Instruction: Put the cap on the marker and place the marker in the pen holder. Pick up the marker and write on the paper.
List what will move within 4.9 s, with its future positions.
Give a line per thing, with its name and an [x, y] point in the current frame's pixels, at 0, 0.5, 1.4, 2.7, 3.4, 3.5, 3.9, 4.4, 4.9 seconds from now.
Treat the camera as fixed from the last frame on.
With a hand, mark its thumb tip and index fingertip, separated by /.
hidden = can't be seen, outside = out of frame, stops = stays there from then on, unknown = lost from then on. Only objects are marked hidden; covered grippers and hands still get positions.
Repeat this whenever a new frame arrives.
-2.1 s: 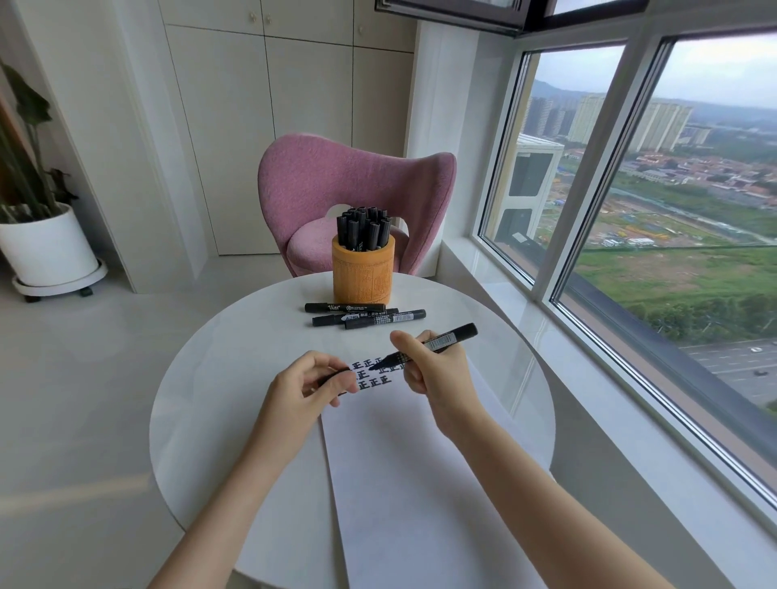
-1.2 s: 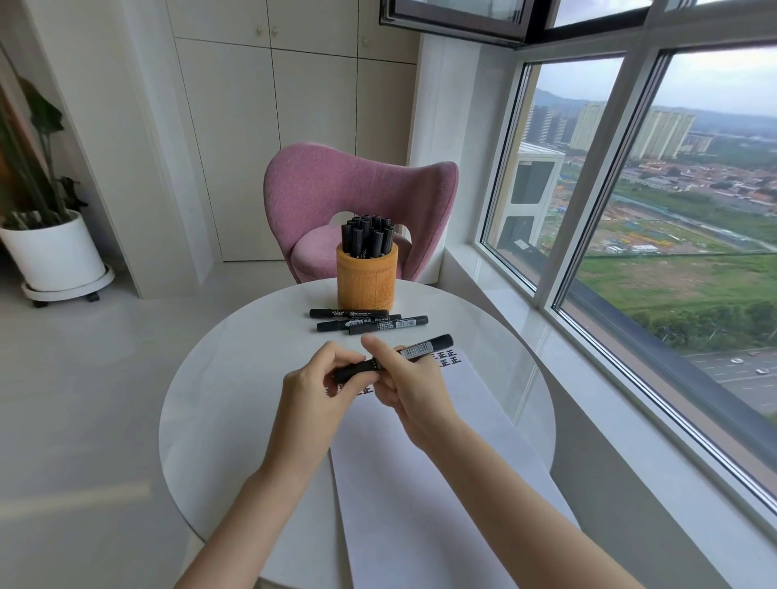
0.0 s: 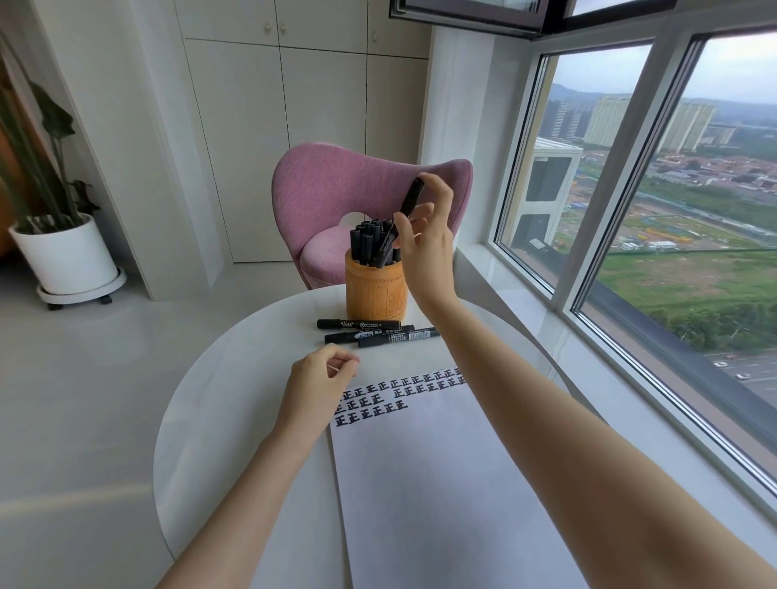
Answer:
black marker: [398, 222] [384, 235] [377, 242] [381, 248] [382, 248] stops
black marker cap: [413, 194] [385, 217] [375, 222] hidden hidden hidden hidden hidden hidden
left hand: [352, 361]/[358, 361] [350, 348]/[356, 349] [353, 258]/[347, 241] [358, 248]/[354, 233] [367, 252]/[369, 219] [367, 248]/[368, 220] [365, 257]/[370, 225] [368, 250]/[377, 225] [378, 227]/[381, 216]
right hand: [402, 217]/[421, 179] [384, 228]/[384, 208] [377, 223]/[381, 220] [378, 240]/[379, 232] [380, 251]/[382, 231] [380, 252]/[380, 232] [380, 227]/[385, 224] [387, 224]/[394, 224] [390, 234]/[391, 235]

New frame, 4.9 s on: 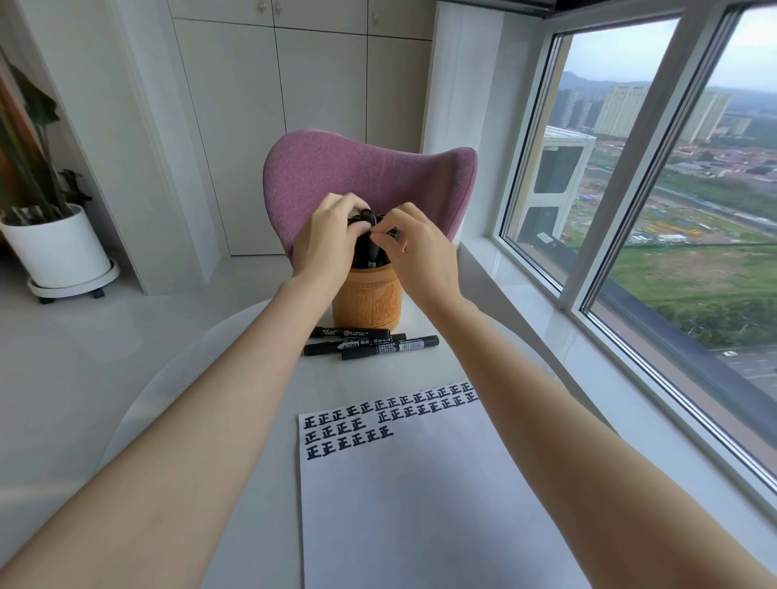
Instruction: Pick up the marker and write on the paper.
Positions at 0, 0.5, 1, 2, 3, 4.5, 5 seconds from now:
black marker: [390, 347] [390, 347] [393, 350] [409, 384] [448, 395] stops
black marker cap: [357, 352] [357, 352] [357, 356] [355, 418] [349, 497] stops
left hand: [364, 223]/[368, 210] [349, 242]/[367, 227] [321, 288]/[348, 271] [384, 393]/[388, 416] [377, 506]/[377, 487] stops
right hand: [376, 231]/[378, 232] [401, 279]/[398, 288] [415, 351]/[418, 343] [379, 376]/[395, 406] [419, 392]/[435, 407] stops

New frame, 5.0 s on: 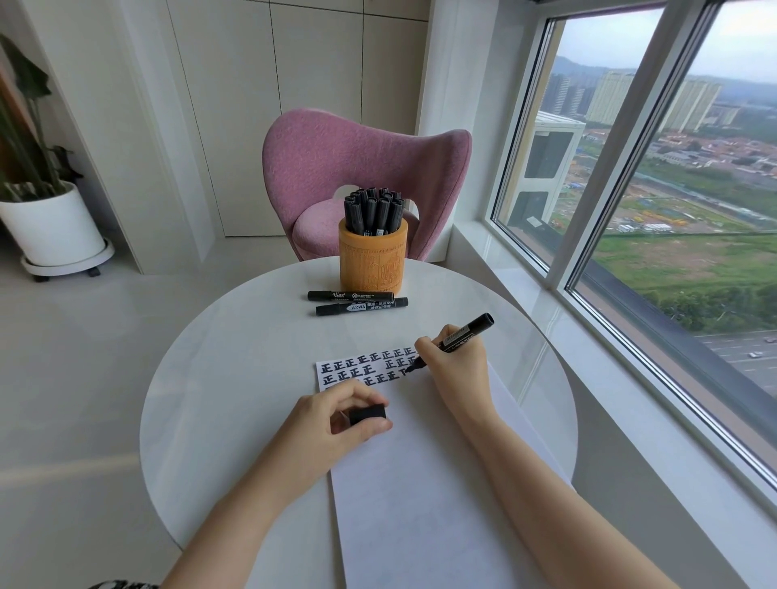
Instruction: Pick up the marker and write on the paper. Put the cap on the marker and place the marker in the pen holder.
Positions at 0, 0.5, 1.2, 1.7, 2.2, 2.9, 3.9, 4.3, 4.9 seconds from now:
black marker: [449, 344] [448, 344] [446, 345] [445, 344] [451, 343] [455, 335] [407, 347] [380, 300] [411, 185]
black marker cap: [367, 414] [367, 414] [366, 415] [367, 414] [367, 415] [351, 381] [357, 366] [335, 306] [424, 147]
left hand: [390, 423]/[388, 407] [389, 423]/[386, 409] [388, 423]/[385, 408] [389, 423]/[386, 409] [390, 424]/[388, 407] [368, 386]/[372, 371] [381, 371]/[369, 368] [356, 308]/[349, 301] [362, 231]/[358, 221]
right hand: [423, 345]/[438, 352] [422, 344]/[438, 352] [419, 346]/[439, 355] [419, 346]/[438, 355] [425, 347]/[444, 352] [414, 319]/[450, 340] [366, 335]/[413, 360] [392, 298]/[412, 322] [416, 176]/[431, 124]

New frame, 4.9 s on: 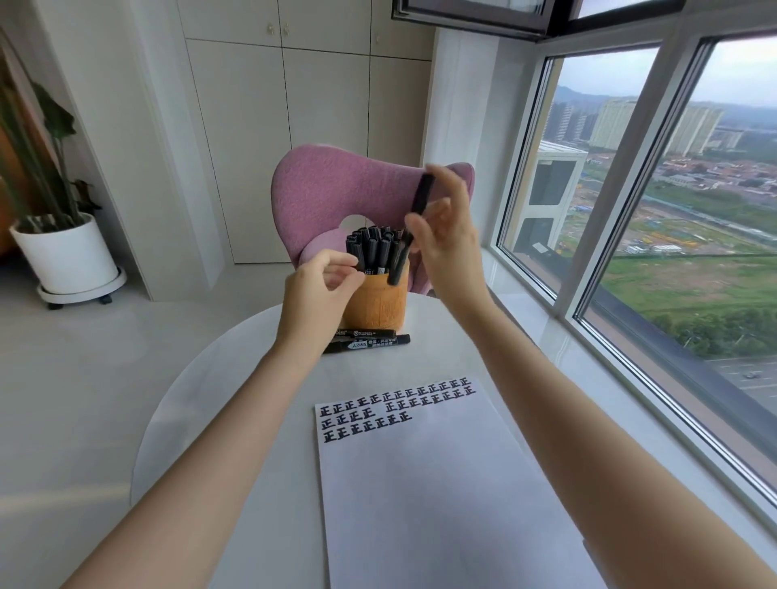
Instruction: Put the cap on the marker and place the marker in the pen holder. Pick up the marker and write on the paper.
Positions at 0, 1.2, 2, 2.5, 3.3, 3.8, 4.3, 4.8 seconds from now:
black marker: [410, 228] [394, 251] hidden hidden hidden hidden hidden hidden
black marker: [367, 344] [367, 344] [367, 349] [415, 371] [459, 368] [464, 379] stops
black marker cap: [422, 192] [395, 239] hidden hidden hidden hidden hidden hidden
black marker cap: [335, 347] [335, 347] [333, 355] [372, 389] [362, 428] [376, 453] stops
left hand: [362, 272]/[358, 262] [327, 310]/[332, 299] [345, 360]/[351, 348] [387, 388]/[393, 380] [384, 430]/[385, 413] [397, 469]/[406, 445] stops
right hand: [415, 219]/[429, 170] [403, 250]/[390, 246] [401, 349]/[389, 359] [400, 360]/[428, 383] [431, 354]/[432, 372] [435, 381]/[448, 389] stops

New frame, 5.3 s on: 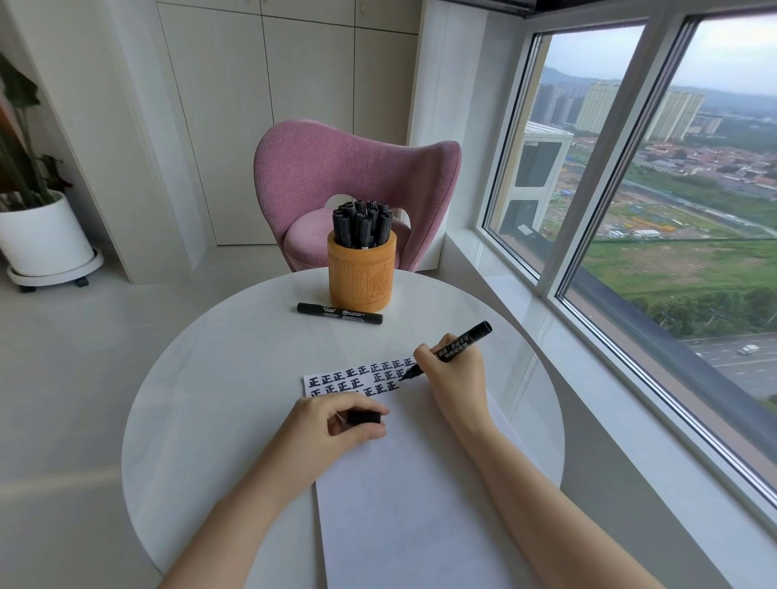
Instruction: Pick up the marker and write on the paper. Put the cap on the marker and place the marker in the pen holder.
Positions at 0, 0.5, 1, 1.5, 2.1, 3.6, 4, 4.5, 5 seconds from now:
black marker: [447, 351] [448, 352] [447, 351] [445, 353] [447, 353] [455, 343] [441, 352] [414, 360] [398, 350]
black marker cap: [364, 417] [364, 417] [364, 417] [363, 417] [364, 417] [359, 409] [350, 381] [361, 382] [346, 360]
left hand: [387, 429]/[393, 408] [387, 429]/[394, 408] [387, 430]/[393, 407] [386, 430]/[393, 409] [387, 431]/[391, 410] [383, 421]/[379, 399] [369, 383]/[363, 374] [383, 388]/[375, 376] [371, 361]/[365, 351]
right hand: [423, 353]/[443, 361] [420, 357]/[437, 362] [423, 355]/[441, 360] [419, 353]/[435, 363] [421, 356]/[438, 361] [425, 338]/[444, 352] [401, 342]/[432, 359] [384, 358]/[409, 370] [370, 323]/[399, 375]

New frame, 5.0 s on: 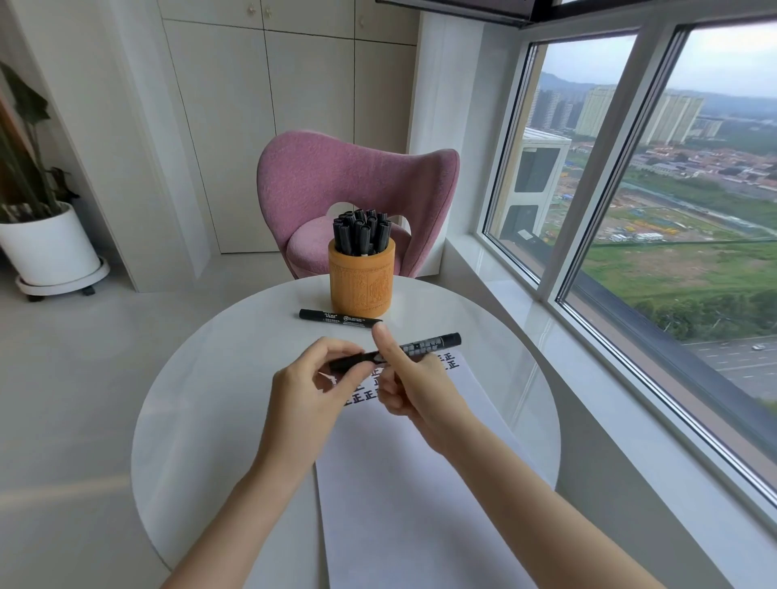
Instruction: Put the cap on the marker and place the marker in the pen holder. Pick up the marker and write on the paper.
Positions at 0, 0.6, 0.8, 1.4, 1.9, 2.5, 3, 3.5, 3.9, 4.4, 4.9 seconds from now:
black marker: [396, 353] [361, 316] [365, 278] [379, 182] [371, 184] [391, 179] [392, 204] [387, 201] [375, 214] [367, 235] hidden
black marker cap: [346, 363] [343, 288] [367, 235] [387, 153] [376, 157] [406, 137] [402, 176] [397, 170] [379, 189] [368, 220] hidden
left hand: [370, 365]/[365, 355] [367, 295]/[356, 301] [365, 251]/[362, 252] [346, 262]/[350, 239] [347, 264]/[348, 240] [354, 245]/[355, 215] [363, 227]/[364, 214] [363, 225]/[365, 219] [358, 225]/[359, 217] [356, 225]/[358, 209] [309, 275]/[320, 264]
right hand: [370, 328]/[398, 378] [353, 309]/[356, 285] [368, 260]/[367, 213] [387, 173]/[393, 141] [374, 177]/[378, 147] [403, 159]/[417, 128] [398, 193]/[411, 167] [395, 188]/[409, 163] [378, 208]/[388, 185] [375, 232]/[372, 216] [398, 249]/[392, 237]

